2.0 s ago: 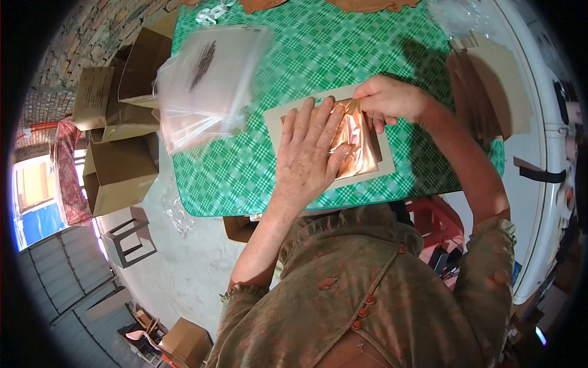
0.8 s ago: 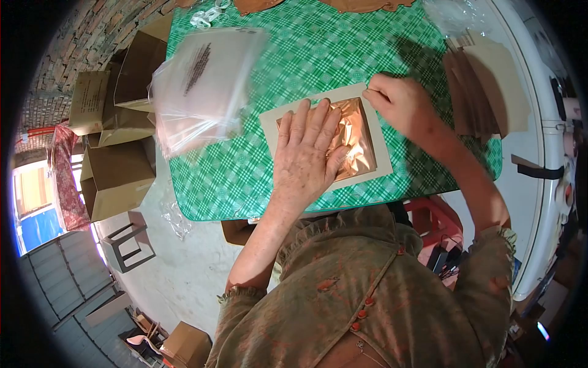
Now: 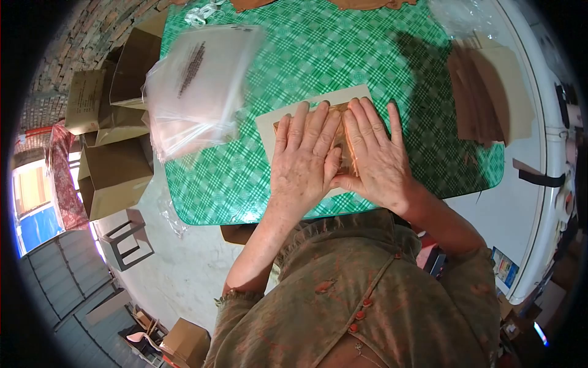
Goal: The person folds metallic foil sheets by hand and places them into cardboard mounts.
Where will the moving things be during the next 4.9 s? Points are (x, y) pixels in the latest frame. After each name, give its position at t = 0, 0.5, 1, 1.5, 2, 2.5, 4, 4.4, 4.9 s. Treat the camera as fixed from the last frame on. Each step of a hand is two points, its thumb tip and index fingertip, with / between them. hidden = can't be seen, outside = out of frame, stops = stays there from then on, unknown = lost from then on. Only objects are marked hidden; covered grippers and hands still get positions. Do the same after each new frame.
folded copper foil on cardboard mount: (323, 141) (320, 150) (320, 152) (327, 152) (343, 193) (345, 196) (411, 173) (424, 182) (409, 165)
clear plastic bag with printed warning: hidden hidden hidden hidden hidden hidden (273, 116) (286, 123) (285, 128)
left hand: (335, 150)/(335, 112) (297, 143)/(277, 102) (338, 152)/(338, 114) (343, 152)/(336, 115) (357, 194)/(356, 159) (356, 200)/(353, 164) (310, 139)/(298, 135) (320, 151)/(308, 143) (325, 157)/(310, 150)
right hand: (330, 183)/(353, 113) (334, 173)/(354, 111) (338, 165)/(354, 110) (395, 157)/(407, 122) (365, 239)/(363, 231) (365, 207)/(343, 203) (428, 196)/(409, 188) (439, 203)/(409, 200) (428, 182)/(400, 177)

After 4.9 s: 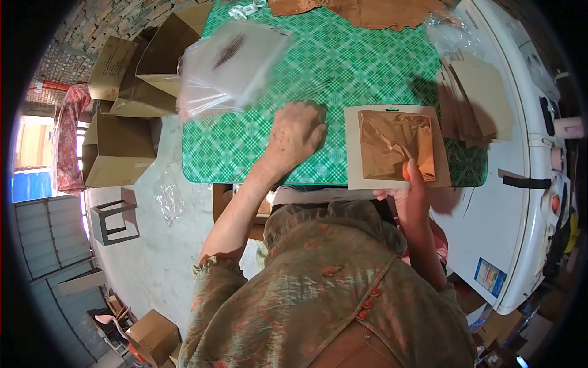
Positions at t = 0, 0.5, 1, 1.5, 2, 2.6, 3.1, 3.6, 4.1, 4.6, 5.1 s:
folded copper foil on cardboard mount: (396, 146) (401, 145) (412, 144) (425, 163) (397, 153) (396, 153) (367, 175) (386, 162) (385, 161) (387, 154) (384, 145)
clear plastic bag with printed warning: (299, 101) (301, 102) (301, 101) (302, 100) (303, 100) (302, 100) (319, 105) (324, 101) (325, 96) (327, 93) (319, 91)
left hand: (327, 129)/(315, 122) (343, 138)/(323, 121) (337, 126)/(326, 113) (334, 121)/(328, 113) (337, 125)/(329, 116) (332, 129)/(325, 121) (342, 130)/(333, 128) (357, 125)/(343, 124) (364, 118)/(351, 118) (366, 107)/(358, 106) (363, 102)/(352, 100)
right hand: (412, 160)/(389, 158) (416, 160)/(394, 159) (426, 161)/(406, 155) (434, 186)/(417, 179) (411, 170)/(387, 170) (409, 167)/(389, 167) (387, 186)/(370, 183) (404, 171)/(393, 171) (407, 166)/(395, 172) (410, 156)/(401, 179) (405, 146)/(399, 169)

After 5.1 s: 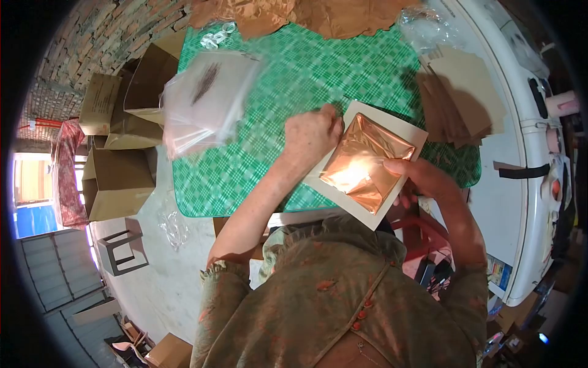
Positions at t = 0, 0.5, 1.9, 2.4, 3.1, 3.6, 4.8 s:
folded copper foil on cardboard mount: (366, 163) (372, 156) (346, 180) (329, 190) (329, 212) (328, 228) (329, 234)
clear plastic bag with printed warning: (294, 116) (293, 114) (315, 129) (310, 149) (319, 167) (316, 181) (323, 194)
left hand: (340, 121)/(329, 120) (336, 117)/(328, 112) (344, 151)/(334, 138) (275, 220)/(268, 210) (288, 240)/(285, 216) (283, 231)/(287, 216) (285, 237)/(285, 242)
right hand: (387, 161)/(384, 184) (394, 153)/(395, 174) (357, 189)/(340, 198) (345, 203)/(324, 221) (388, 210)/(375, 204) (375, 218)/(367, 208) (372, 218)/(367, 219)

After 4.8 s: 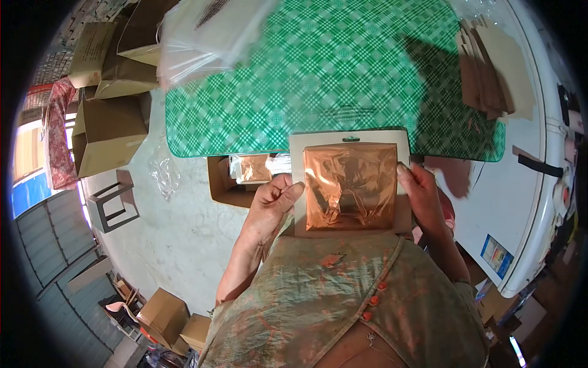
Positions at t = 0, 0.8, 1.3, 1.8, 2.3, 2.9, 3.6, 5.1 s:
folded copper foil on cardboard mount: (350, 185) (340, 162) (338, 163) (335, 147) (330, 142) (324, 142) (332, 145) (326, 119)
clear plastic bag with printed warning: (347, 136) (335, 124) (333, 123) (329, 109) (324, 108) (321, 109) (327, 114) (321, 92)
left hand: (299, 184)/(298, 190) (290, 184)/(293, 181) (289, 180)/(298, 175) (287, 173)/(292, 158) (279, 165)/(286, 151) (275, 161)/(283, 156) (284, 162)/(293, 156) (280, 147)/(284, 139)
right hand: (398, 173)/(391, 173) (396, 150)/(405, 162) (393, 154)/(402, 165) (399, 124)/(393, 125) (387, 132)/(386, 132) (381, 140)/(391, 148) (379, 100)/(388, 103) (388, 117)/(397, 136)

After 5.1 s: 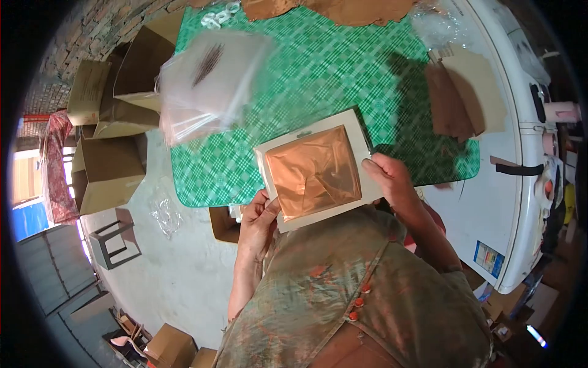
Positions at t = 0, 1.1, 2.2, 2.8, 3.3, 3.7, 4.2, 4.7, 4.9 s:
folded copper foil on cardboard mount: (313, 172) (310, 154) (320, 183) (320, 174) (315, 160) (316, 150) (310, 137) (307, 140) (306, 141)
clear plastic bag with printed warning: (307, 149) (305, 135) (316, 166) (317, 159) (311, 146) (311, 135) (306, 123) (302, 127) (301, 128)
left hand: (278, 199)/(280, 191) (274, 189)/(274, 172) (284, 214)/(289, 209) (285, 212)/(289, 202) (280, 199)/(286, 203) (285, 199)/(287, 198) (279, 186)/(281, 197) (273, 185)/(278, 185) (271, 185)/(278, 189)
right hand: (365, 163)/(375, 177) (462, 58)/(465, 42) (368, 181)/(378, 193) (367, 183)/(359, 179) (366, 170)/(358, 167) (366, 166)/(360, 163) (431, 29)/(432, 33) (434, 22)/(431, 19) (434, 23)/(432, 21)

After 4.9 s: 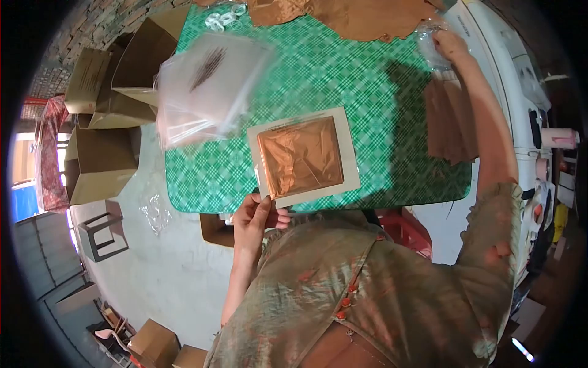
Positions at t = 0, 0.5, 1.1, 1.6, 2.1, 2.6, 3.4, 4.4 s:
folded copper foil on cardboard mount: (301, 155) (300, 166) (304, 172) (316, 199) (323, 212) (324, 220) (322, 218) (318, 195)
clear plastic bag with printed warning: (298, 143) (297, 153) (300, 160) (315, 188) (323, 203) (324, 210) (322, 215) (318, 194)
left hand: (264, 198)/(270, 201) (267, 206)/(268, 197) (271, 215)/(278, 207) (277, 235)/(284, 230) (278, 236)/(284, 224) (286, 243)/(288, 235) (287, 250)/(291, 247) (281, 234)/(287, 222)
right hand: (439, 43)/(437, 41) (445, 23)/(440, 16) (359, 202)/(358, 195) (373, 210)/(378, 191) (367, 227)/(361, 217) (363, 228)/(358, 222) (361, 236)/(355, 232) (359, 228)/(353, 217)

